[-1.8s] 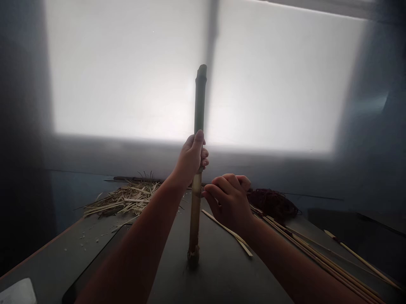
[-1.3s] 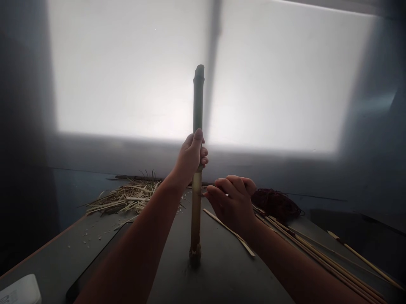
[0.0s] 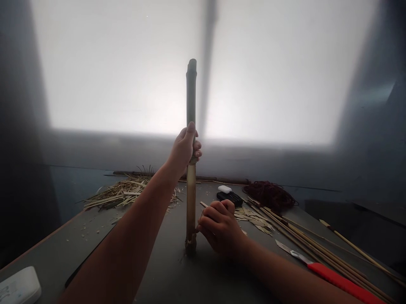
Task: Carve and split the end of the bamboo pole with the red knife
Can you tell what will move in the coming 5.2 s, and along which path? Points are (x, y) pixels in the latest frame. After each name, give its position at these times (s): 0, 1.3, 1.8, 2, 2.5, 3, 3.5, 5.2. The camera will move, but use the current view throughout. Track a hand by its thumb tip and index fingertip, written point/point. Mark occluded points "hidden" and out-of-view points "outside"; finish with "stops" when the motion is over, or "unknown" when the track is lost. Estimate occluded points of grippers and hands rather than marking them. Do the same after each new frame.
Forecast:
green bamboo pole: (191, 159) (183, 171) (183, 170) (180, 173) (183, 170) (178, 173) (168, 179) hidden
dark red carving knife: (214, 220) (201, 230) (197, 232) (196, 231) (197, 230) (194, 233) (198, 234) (209, 251)
left hand: (198, 118)/(196, 136) (182, 134)/(182, 141) (182, 134)/(185, 139) (178, 135)/(181, 140) (183, 134)/(183, 140) (174, 136)/(177, 142) (159, 147)/(162, 151) unknown
right hand: (200, 223)/(203, 227) (183, 242)/(198, 233) (181, 241)/(197, 234) (181, 241)/(196, 233) (182, 242)/(197, 232) (179, 241)/(195, 233) (180, 253)/(198, 235) (179, 260)/(194, 262)

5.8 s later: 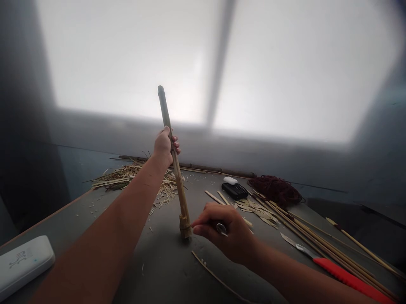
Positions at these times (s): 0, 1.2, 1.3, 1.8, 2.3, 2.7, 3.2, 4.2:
green bamboo pole: (176, 162) (176, 162) (176, 163) (174, 160) (167, 161) (167, 164) (184, 169) (211, 231)
dark red carving knife: (221, 228) (234, 233) (231, 228) (221, 259) (211, 264) (199, 191) (208, 193) (238, 198)
thin bamboo sliver: (216, 277) (216, 277) (216, 277) (216, 277) (188, 270) (184, 196) hidden hidden
left hand: (169, 124)/(172, 130) (168, 127)/(172, 131) (169, 127)/(173, 131) (169, 125)/(171, 130) (168, 125)/(169, 128) (168, 127)/(170, 129) (181, 135)/(181, 136) (210, 206)/(207, 200)
right hand: (190, 226)/(201, 233) (276, 227)/(241, 259) (236, 234)/(229, 254) (220, 276)/(224, 266) (224, 285)/(227, 283) (184, 182)/(184, 186) unknown

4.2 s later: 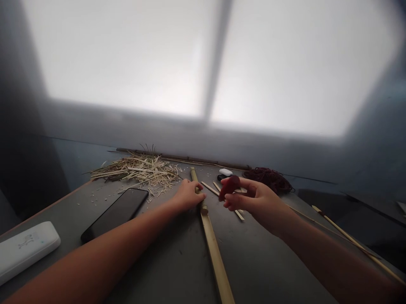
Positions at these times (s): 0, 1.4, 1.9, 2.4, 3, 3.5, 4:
green bamboo pole: (206, 218) hidden hidden (213, 236) stops
dark red carving knife: (230, 187) (217, 211) (215, 211) (213, 208) (215, 218) (215, 211) (217, 210)
right hand: (224, 195)/(221, 184) (212, 197)/(219, 206) (211, 188)/(214, 205) (210, 185)/(193, 180) (212, 184)/(197, 181) (214, 186)/(198, 186) (216, 186)/(201, 193)

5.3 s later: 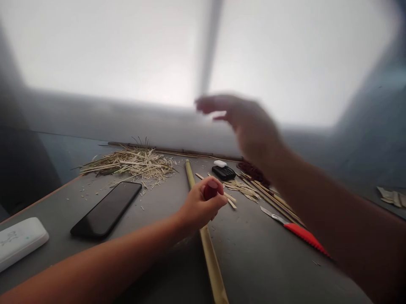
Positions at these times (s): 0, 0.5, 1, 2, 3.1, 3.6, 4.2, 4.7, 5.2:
green bamboo pole: (204, 228) (204, 228) (196, 220) (185, 210) (186, 205) (182, 205) (187, 161) (189, 121) (181, 119)
dark red carving knife: (210, 194) (212, 204) (214, 215) (208, 203) (206, 215) (202, 210) (208, 181) (200, 171) (203, 166)

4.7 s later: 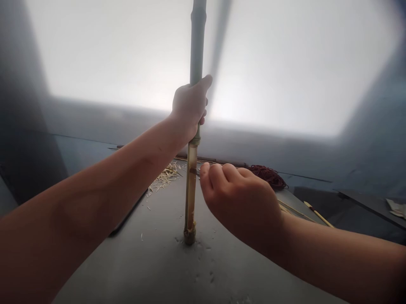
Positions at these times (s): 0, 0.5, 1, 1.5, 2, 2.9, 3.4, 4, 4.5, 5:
green bamboo pole: (195, 131) (189, 130) (192, 131) (204, 132) (196, 135) (193, 133) (194, 131) (175, 128) (187, 129) (202, 131)
dark red carving knife: (203, 174) (206, 170) (186, 182) (206, 184) (205, 182) (206, 181) (205, 181) (229, 189) (218, 261) (218, 261)
left hand: (212, 78)/(201, 89) (204, 79)/(190, 85) (215, 75)/(201, 84) (231, 81)/(212, 82) (220, 81)/(204, 85) (217, 78)/(195, 85) (217, 83)/(197, 84) (194, 83)/(173, 86) (203, 56)/(187, 78) (236, 53)/(215, 82)
right hand: (218, 175)/(213, 181) (220, 172)/(219, 175) (210, 185)/(209, 197) (210, 182)/(219, 188) (206, 184)/(211, 180) (206, 183)/(212, 181) (206, 181)/(213, 181) (220, 195)/(232, 198) (189, 198)/(187, 201) (196, 203)/(199, 210)

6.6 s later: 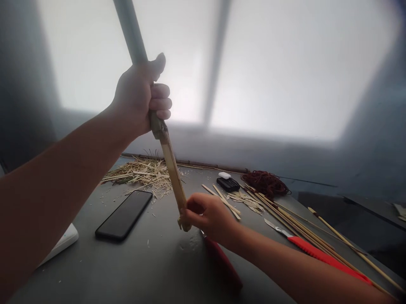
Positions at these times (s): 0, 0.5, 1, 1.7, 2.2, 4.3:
green bamboo pole: (157, 122) (164, 132) (158, 132) (175, 157) (183, 167) (189, 186)
dark red carving knife: (221, 260) (221, 260) (221, 260) (215, 249) (212, 244) hidden
left hand: (165, 58)/(150, 78) (182, 92)/(160, 81) (170, 93)/(153, 89) (193, 96)/(180, 106) (186, 99)/(186, 122) (186, 155)/(185, 160)
right hand: (182, 211)/(186, 216) (184, 234)/(190, 233) (184, 231)/(189, 233) (211, 249)/(214, 236) (206, 251)/(214, 248) unknown

